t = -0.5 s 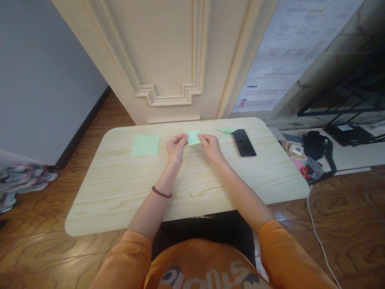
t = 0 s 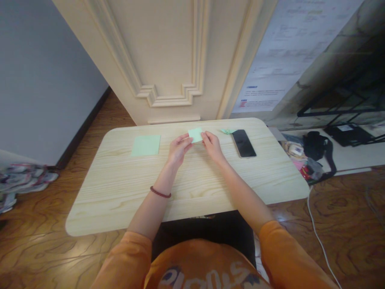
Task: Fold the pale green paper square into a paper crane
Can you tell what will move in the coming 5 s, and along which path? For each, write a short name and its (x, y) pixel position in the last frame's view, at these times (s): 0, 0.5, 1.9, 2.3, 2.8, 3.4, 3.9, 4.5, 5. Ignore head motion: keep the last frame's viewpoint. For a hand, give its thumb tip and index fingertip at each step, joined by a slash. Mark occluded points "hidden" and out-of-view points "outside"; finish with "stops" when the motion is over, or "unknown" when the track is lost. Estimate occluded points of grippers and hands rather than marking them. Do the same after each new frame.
left hand: (194, 137)/(189, 135) (193, 137)/(186, 137) (191, 134)/(184, 136) (192, 142)/(186, 134) (188, 138)/(185, 134) (183, 136)/(182, 134) (189, 141)/(190, 136) (196, 141)/(187, 133) (197, 142)/(188, 133)
right hand: (200, 132)/(203, 142) (190, 145)/(191, 127) (188, 148)/(190, 137) (197, 140)/(195, 144) (199, 137)/(200, 135) (199, 143)/(193, 139) (200, 133)/(204, 133) (194, 140)/(202, 128) (195, 141)/(203, 131)

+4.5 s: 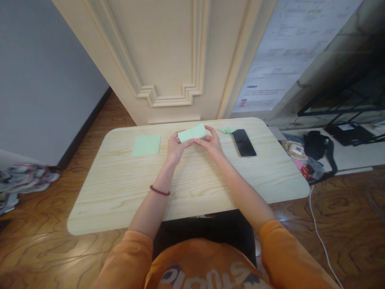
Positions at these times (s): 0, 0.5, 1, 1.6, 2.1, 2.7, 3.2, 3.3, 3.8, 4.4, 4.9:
left hand: (196, 140)/(187, 133) (197, 142)/(188, 132) (197, 142)/(188, 133) (194, 140)/(189, 132) (186, 139)/(184, 130) (193, 141)/(191, 130) (186, 137)/(184, 134) (184, 137)/(184, 135) (185, 135)/(182, 127) (190, 137)/(184, 129) (193, 137)/(192, 136)
right hand: (194, 140)/(202, 128) (195, 140)/(203, 130) (204, 134)/(209, 128) (211, 131)/(214, 125) (211, 134)/(211, 121) (200, 138)/(198, 137) (200, 144)/(196, 143) (201, 144)/(197, 142) (199, 137)/(203, 136) (201, 137)/(205, 133) (198, 136)/(199, 136)

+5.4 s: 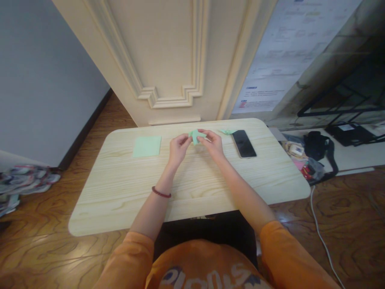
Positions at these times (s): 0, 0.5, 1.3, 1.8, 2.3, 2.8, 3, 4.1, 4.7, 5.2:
creased pale green paper square: (196, 136) (195, 138) (195, 140) (192, 134) (195, 136) (195, 141) (195, 142) (195, 144) stops
left hand: (194, 137)/(194, 138) (194, 137)/(193, 134) (195, 137)/(193, 133) (187, 133)/(184, 133) (194, 138)/(188, 136) (195, 139)/(192, 137) stops

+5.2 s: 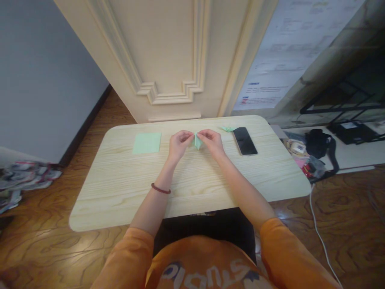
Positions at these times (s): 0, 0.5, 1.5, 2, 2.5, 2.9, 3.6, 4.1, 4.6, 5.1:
creased pale green paper square: (197, 142) (197, 142) (197, 143) (196, 139) (194, 133) (197, 132) (190, 136) (187, 135) (192, 134) (190, 137)
left hand: (195, 136)/(193, 136) (195, 138)/(195, 131) (196, 137)/(193, 137) (193, 135)/(189, 135) (191, 132)/(187, 133) (196, 137)/(190, 136) (191, 136)/(185, 129) (187, 133)/(182, 132) (191, 141)/(189, 134) (193, 139)/(188, 134)
right hand: (196, 134)/(198, 135) (195, 136)/(197, 135) (195, 139)/(199, 134) (196, 137)/(199, 139) (196, 135)/(199, 130) (197, 134)/(201, 130) (195, 139)/(196, 126) (199, 141)/(192, 140) (194, 140)/(199, 136) (197, 143)/(195, 141)

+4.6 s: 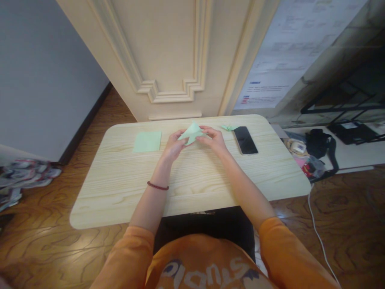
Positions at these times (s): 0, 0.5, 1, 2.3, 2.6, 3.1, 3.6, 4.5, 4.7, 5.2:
left hand: (192, 139)/(190, 133) (193, 138)/(188, 132) (196, 142)/(192, 134) (194, 132)/(190, 132) (194, 132)/(190, 132) (193, 132)/(189, 132) (186, 127)/(182, 128) (189, 129)/(185, 130) (194, 131)/(190, 132) (195, 132)/(190, 132)
right hand: (195, 138)/(199, 135) (198, 142)/(196, 140) (197, 138)/(204, 133) (196, 139)/(200, 129) (196, 139)/(200, 129) (196, 139)/(201, 130) (198, 137)/(202, 128) (198, 135)/(200, 129) (198, 134)/(199, 131) (207, 128)/(209, 130)

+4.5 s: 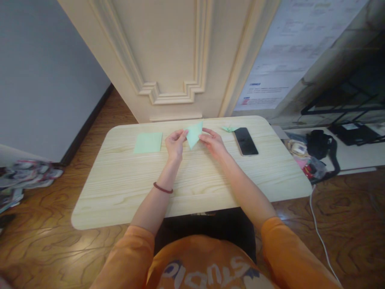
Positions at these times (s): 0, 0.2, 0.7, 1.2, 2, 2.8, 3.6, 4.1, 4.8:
right hand: (199, 136)/(201, 130) (198, 135)/(200, 133) (207, 129)/(210, 131) (217, 126)/(217, 129) (204, 131)/(207, 135) (205, 126)/(206, 138) (200, 129)/(203, 140) (196, 132)/(200, 143) (191, 138)/(195, 146)

